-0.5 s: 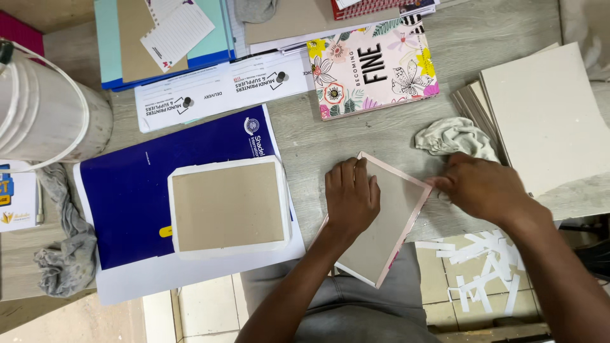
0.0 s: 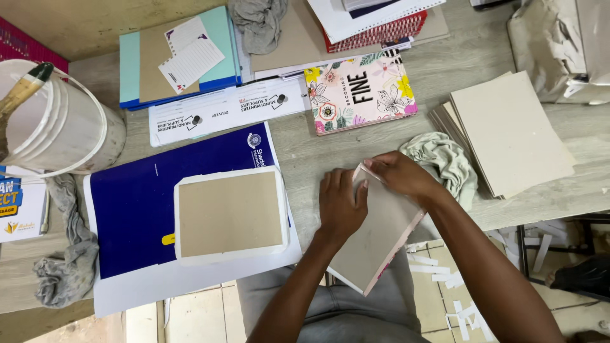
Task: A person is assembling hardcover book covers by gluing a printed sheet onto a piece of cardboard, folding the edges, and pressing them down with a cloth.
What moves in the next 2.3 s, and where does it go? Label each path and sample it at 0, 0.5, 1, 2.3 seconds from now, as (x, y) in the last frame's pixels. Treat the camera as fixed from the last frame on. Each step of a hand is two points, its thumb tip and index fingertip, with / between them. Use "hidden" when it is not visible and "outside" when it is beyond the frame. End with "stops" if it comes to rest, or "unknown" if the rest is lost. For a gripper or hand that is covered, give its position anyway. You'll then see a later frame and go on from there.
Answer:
grey cardboard cover with pink folded edges: (375, 229) (371, 244) (378, 257) (389, 281)
left hand: (364, 183)/(354, 176) (375, 201)/(372, 205) (362, 198)/(364, 221) (377, 276)/(377, 275)
right hand: (370, 167)/(372, 184) (378, 184)/(383, 200) (366, 213)/(382, 217) (388, 268)/(393, 263)

